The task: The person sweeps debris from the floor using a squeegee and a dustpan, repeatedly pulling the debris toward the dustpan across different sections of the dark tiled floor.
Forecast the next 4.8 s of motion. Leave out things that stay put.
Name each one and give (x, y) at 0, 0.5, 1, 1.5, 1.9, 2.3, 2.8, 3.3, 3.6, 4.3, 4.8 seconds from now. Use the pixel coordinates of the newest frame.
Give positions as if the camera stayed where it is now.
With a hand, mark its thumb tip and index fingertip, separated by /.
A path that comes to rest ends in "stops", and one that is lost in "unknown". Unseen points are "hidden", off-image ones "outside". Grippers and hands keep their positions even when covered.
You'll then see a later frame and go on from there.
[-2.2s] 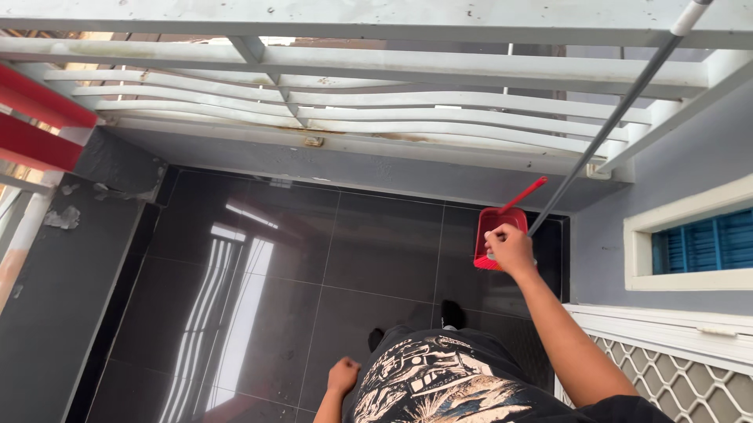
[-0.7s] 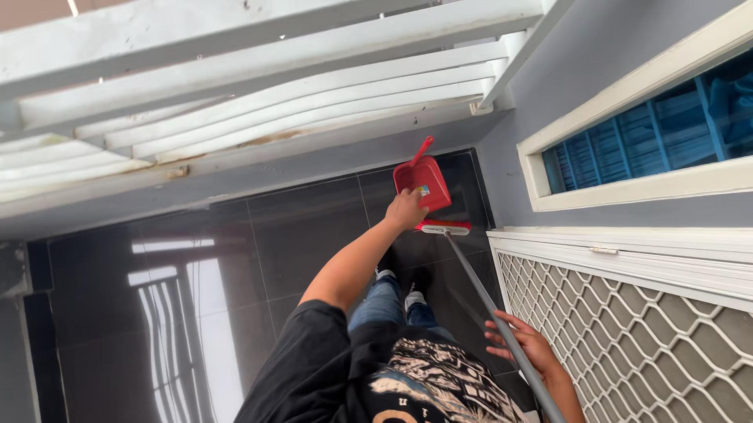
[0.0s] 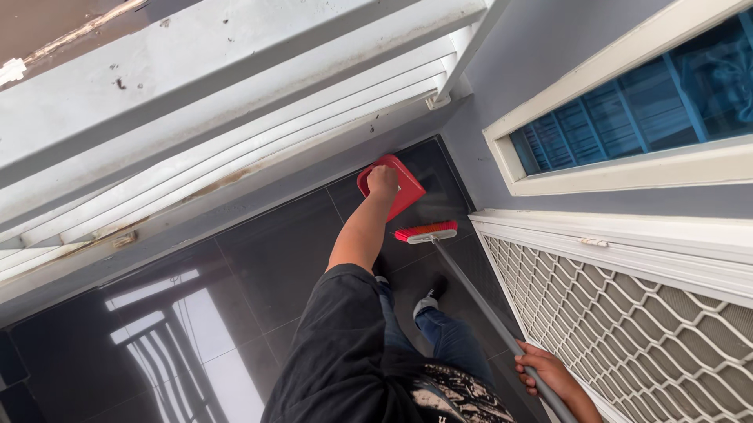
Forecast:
red broom with long grey handle: (473, 293) (518, 310) (515, 314) (511, 323) (500, 297) (499, 307) (481, 345) (488, 324) (485, 358) (482, 376) (491, 377)
red dustpan with upright handle: (394, 186) (389, 246) (421, 315) (417, 319) (417, 327) stops
left hand: (388, 171)/(385, 171) (384, 308)/(380, 306) (430, 356)/(426, 372) (467, 374)/(464, 383) (505, 377)/(479, 341) outside outside outside outside outside outside
right hand: (518, 353)/(515, 340) (550, 340)/(542, 328) (550, 340)/(540, 331) (536, 341)/(528, 336) (512, 307)/(517, 316) (478, 278)/(474, 284) (462, 324)/(474, 326) (459, 300)/(463, 303) (459, 324)/(468, 327) (455, 338)/(459, 343) (457, 328)/(461, 333)

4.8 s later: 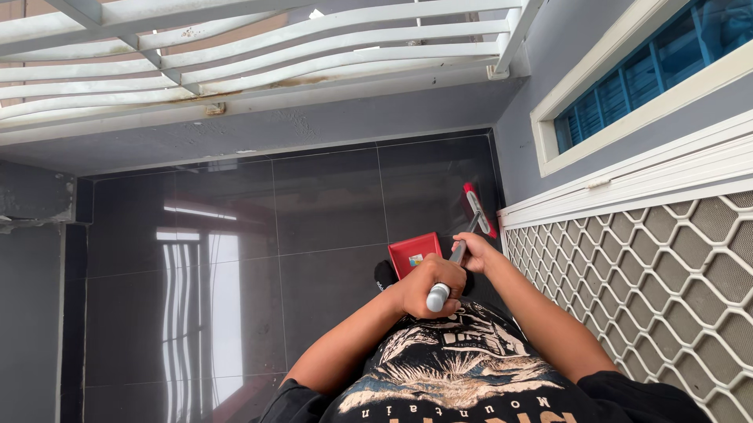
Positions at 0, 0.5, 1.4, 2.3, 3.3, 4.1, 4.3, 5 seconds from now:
red broom with long grey handle: (466, 237) (465, 237) (454, 223) (430, 229) (407, 236) (406, 228) (415, 227) (403, 253)
left hand: (453, 304)/(443, 301) (443, 311)/(429, 307) (442, 299)/(429, 298) (445, 305)/(434, 308) (443, 281)/(432, 292) (450, 278)/(440, 287) (480, 296)/(466, 305) (474, 328)/(460, 327)
right hand: (451, 235)/(454, 239) (450, 239)/(453, 242) (442, 228)/(444, 230) (422, 240)/(426, 242) (402, 248)/(417, 248) (404, 243)/(412, 243) (413, 248)/(416, 244) (409, 271)/(412, 266)

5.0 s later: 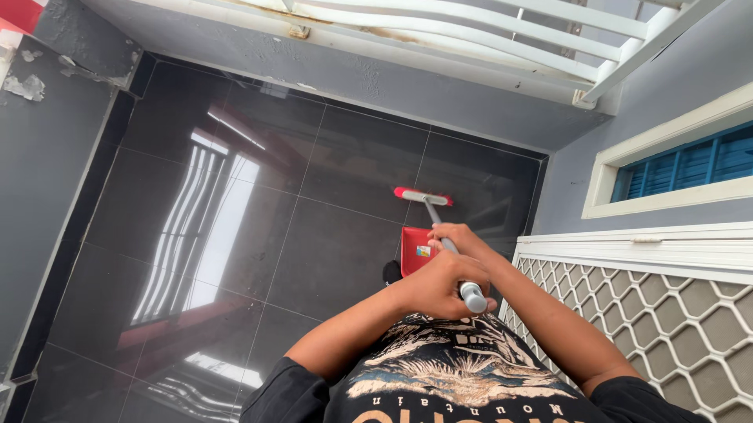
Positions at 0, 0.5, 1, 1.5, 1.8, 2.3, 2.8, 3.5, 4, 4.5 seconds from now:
red broom with long grey handle: (438, 223) (422, 202) (448, 210) (437, 212) (399, 218) (453, 219) (464, 229) (470, 236) (464, 229) (476, 233)
left hand: (491, 309)/(476, 304) (459, 272)/(451, 272) (450, 247)/(464, 193) (452, 231)/(452, 225) (433, 232)/(425, 233) (483, 235)/(472, 238) (490, 251)/(481, 252) (482, 263)/(484, 259) (476, 256)/(481, 252) (465, 268)/(450, 244)
right hand: (430, 246)/(434, 243) (419, 223)/(425, 217) (447, 230)/(448, 216) (467, 274)/(478, 281) (464, 267)/(474, 271) (513, 290)/(534, 289) (518, 296)/(536, 302) (510, 298)/(523, 306) (509, 299)/(522, 308) (521, 284)/(531, 293)

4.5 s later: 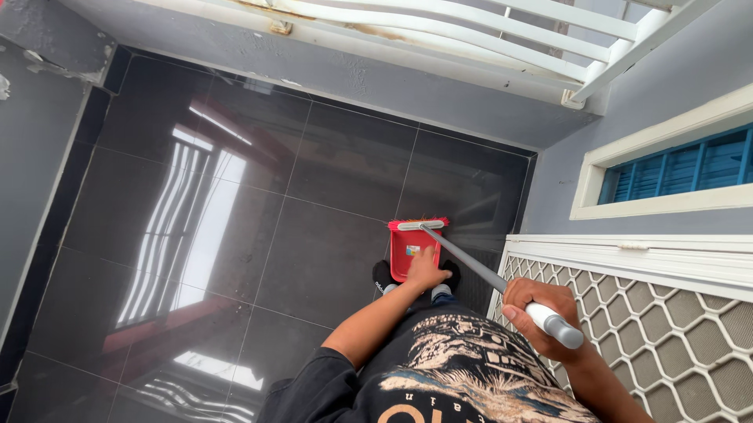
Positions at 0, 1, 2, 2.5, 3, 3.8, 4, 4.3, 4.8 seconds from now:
red broom with long grey handle: (459, 253) (431, 216) (307, 175) (310, 178) (314, 183) (307, 159) (319, 133) (325, 138) (324, 159)
red dustpan with upright handle: (413, 251) (372, 237) (312, 217) (317, 221) stops
left hand: (449, 275)/(434, 249) (375, 260)/(372, 260) (307, 244)/(305, 246) (309, 246)/(310, 260) (344, 217)/(351, 181) (339, 195)/(339, 191) (352, 172)/(349, 167) (353, 181)/(347, 172) (353, 201)/(353, 198)
right hand: (505, 307)/(515, 316) (479, 229)/(469, 235) (323, 199)/(323, 205) (325, 198)/(324, 200) (317, 195)/(318, 196) (264, 189)/(269, 197) (283, 166)/(283, 170) (291, 171)/(291, 174) (287, 193)/(284, 197)

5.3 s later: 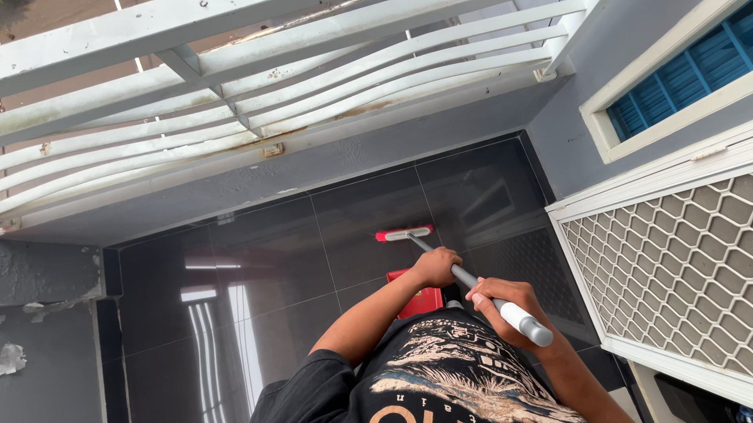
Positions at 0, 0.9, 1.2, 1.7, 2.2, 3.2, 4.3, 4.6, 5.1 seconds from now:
red broom with long grey handle: (437, 255) (406, 241) (412, 260) (398, 248) (390, 247) (382, 262) (411, 258) (433, 270) (428, 239)
left hand: (455, 277)/(457, 272) (438, 256)/(433, 255) (444, 270)/(437, 271) (433, 258)/(431, 255) (422, 259)/(413, 256) (421, 258)/(415, 263) (448, 263)/(442, 264) (463, 288)/(462, 285) (455, 255)/(449, 253)
right hand: (477, 298)/(476, 304) (450, 300)/(455, 304) (453, 302)/(463, 310) (461, 295)/(460, 292) (442, 293)/(447, 297) (446, 295)/(459, 301) (484, 299)/(487, 310) (500, 296)/(502, 308) (483, 284)/(481, 291)

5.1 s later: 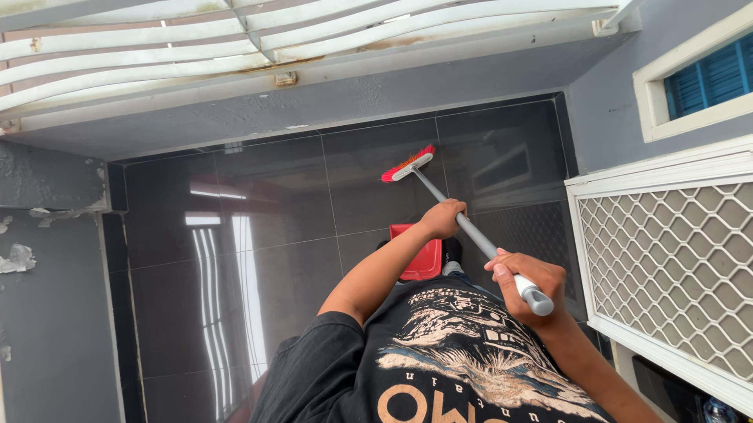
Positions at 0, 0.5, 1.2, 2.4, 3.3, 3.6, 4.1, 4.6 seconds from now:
red broom with long grey handle: (444, 201) (447, 221) (469, 252) (413, 272) (329, 259) (326, 265) (331, 271) (289, 269)
red dustpan with upright handle: (419, 254) (419, 254) (419, 254) (335, 249) (299, 259) (298, 259) (305, 259) (298, 266)
left hand: (468, 221)/(461, 218) (469, 245)/(468, 241) (475, 275)/(480, 242) (327, 294)/(328, 296) (297, 289)/(298, 294) (297, 295)/(302, 302) (305, 305)/(311, 305) (309, 280)/(308, 246)
right hand: (499, 261)/(495, 267) (510, 293)/(516, 293) (515, 285)/(520, 299) (450, 278)/(451, 279) (339, 262)/(346, 265) (336, 272)/(343, 277) (339, 276)/(345, 281) (291, 283)/(294, 286)

